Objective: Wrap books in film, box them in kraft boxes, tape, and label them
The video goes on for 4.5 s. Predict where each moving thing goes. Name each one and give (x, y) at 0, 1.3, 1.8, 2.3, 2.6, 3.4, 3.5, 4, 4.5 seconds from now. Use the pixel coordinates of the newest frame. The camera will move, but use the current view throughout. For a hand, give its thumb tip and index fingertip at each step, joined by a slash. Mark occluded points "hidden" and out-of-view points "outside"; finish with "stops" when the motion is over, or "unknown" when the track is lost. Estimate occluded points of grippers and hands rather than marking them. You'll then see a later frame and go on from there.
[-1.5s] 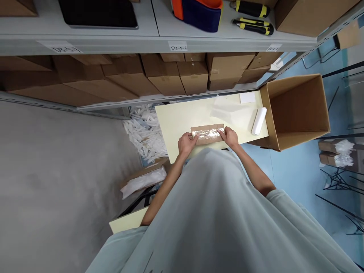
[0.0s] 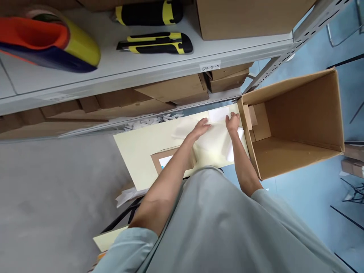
white adhesive label: (218, 116) (202, 117) (204, 118) (204, 119) (202, 119) (152, 196) (137, 206) (25, 255) (9, 259)
left hand: (213, 126)/(209, 117) (197, 115)/(196, 119) (199, 115)/(197, 120) (200, 118)/(200, 122) (196, 119)/(196, 122) (145, 191)/(153, 183) (135, 195)/(140, 190) (35, 272)/(80, 238) (44, 261)/(70, 241)
right hand: (228, 116)/(229, 114) (216, 122)/(212, 112) (216, 122)/(212, 111) (216, 121)/(212, 111) (216, 121)/(212, 110) (164, 187)/(176, 176) (151, 202)/(173, 191) (47, 258)/(106, 225) (31, 267)/(99, 232)

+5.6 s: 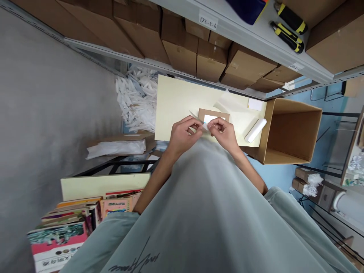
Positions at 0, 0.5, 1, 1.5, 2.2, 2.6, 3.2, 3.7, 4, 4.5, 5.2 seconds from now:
white adhesive label: (204, 124) (199, 124) (207, 128) (210, 117) (222, 117) (225, 127) (223, 128) (228, 122) (223, 123) (221, 126) (214, 124)
label backing paper: (196, 118) (120, 80) outside outside hidden hidden hidden hidden hidden hidden hidden
right hand: (206, 125)/(207, 128) (213, 130)/(214, 132) (215, 130)/(216, 133) (211, 133)/(208, 135) (226, 127)/(221, 127) (234, 122)/(230, 124) (234, 126)/(230, 128) (237, 125)/(235, 128) (235, 131)/(234, 133) (234, 133)/(234, 135) (222, 124)/(224, 127)

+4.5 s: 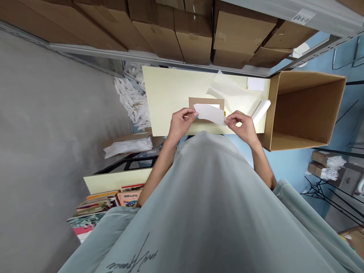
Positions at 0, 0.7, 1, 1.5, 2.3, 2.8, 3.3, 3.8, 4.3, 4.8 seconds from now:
left hand: (198, 113)/(196, 114) (195, 112)/(194, 113) (196, 113)/(195, 113) (196, 113)/(195, 113) (195, 113)/(195, 113) (198, 114)/(195, 113) (209, 122)/(209, 111) (210, 118)/(208, 105) (211, 120)/(210, 108) (210, 123)/(208, 109)
right hand: (224, 120)/(225, 122) (216, 111)/(220, 115) (216, 111)/(219, 114) (216, 110)/(219, 114) (218, 112)/(219, 115) (219, 112)/(221, 115) (208, 121)/(207, 111) (209, 115)/(207, 104) (211, 116)/(210, 106) (211, 115)/(210, 106)

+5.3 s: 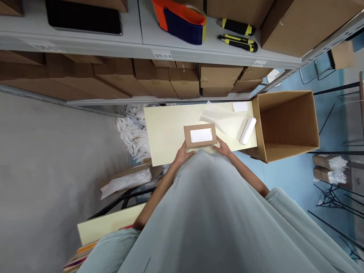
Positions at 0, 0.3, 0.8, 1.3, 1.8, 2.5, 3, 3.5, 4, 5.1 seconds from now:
small taped kraft box: (200, 136) (202, 138) (202, 146) (219, 146) (277, 133) (292, 135) (274, 114) (268, 109) (278, 117) hidden
white adhesive label: (201, 135) (202, 129) (222, 128) (244, 127) (267, 125) hidden hidden hidden hidden hidden
left hand: (196, 149)/(186, 139) (191, 144)/(189, 145) (192, 146)/(185, 154) (202, 146)/(196, 153) (261, 137)/(252, 132) (278, 127)/(278, 123) (263, 117)/(261, 113) (260, 123)/(258, 121) (239, 147)/(238, 142) outside
right hand: (212, 145)/(215, 134) (215, 137)/(216, 137) (214, 142)/(215, 146) (226, 146)/(226, 146) (270, 142)/(268, 138) (282, 144)/(279, 144) unknown

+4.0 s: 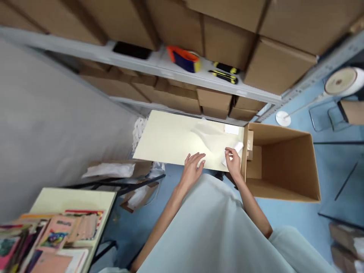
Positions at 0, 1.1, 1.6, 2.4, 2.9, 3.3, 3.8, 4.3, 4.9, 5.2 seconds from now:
pink and white book: (7, 250) (7, 250) (18, 253) outside (83, 163) (149, 151) (156, 135) (161, 129) (170, 129) (170, 128)
left hand: (203, 161)/(206, 157) outside outside outside outside/(19, 194) (93, 150)/(111, 148) (102, 129)/(124, 126) (121, 128)/(136, 125) (125, 122)/(139, 128) (133, 122)/(141, 126)
right hand: (226, 152)/(224, 150) outside outside outside (80, 197)/(106, 179) (141, 150)/(154, 144) (143, 137)/(158, 136) (124, 132)/(143, 127) (148, 118)/(158, 123) (165, 120)/(176, 119)

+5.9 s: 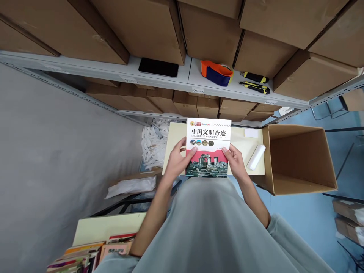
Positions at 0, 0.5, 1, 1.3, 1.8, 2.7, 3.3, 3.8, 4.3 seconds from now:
pink and white book: (208, 147) (202, 140) (210, 145) (212, 146) (207, 143) (212, 155) (206, 144) (208, 141) (203, 145)
left hand: (199, 148)/(195, 140) (201, 147)/(202, 146) (195, 147)/(193, 138) (195, 152)/(195, 151) (206, 155)/(207, 151) (193, 151)/(192, 152) (189, 151)/(185, 136) (188, 146)/(187, 145) (172, 137)/(184, 146)
right hand: (223, 147)/(216, 143) (219, 144)/(220, 136) (218, 148)/(215, 144) (222, 149)/(219, 147) (207, 152)/(208, 145) (220, 153)/(217, 149) (222, 146)/(229, 129) (220, 147)/(220, 149) (221, 142)/(218, 150)

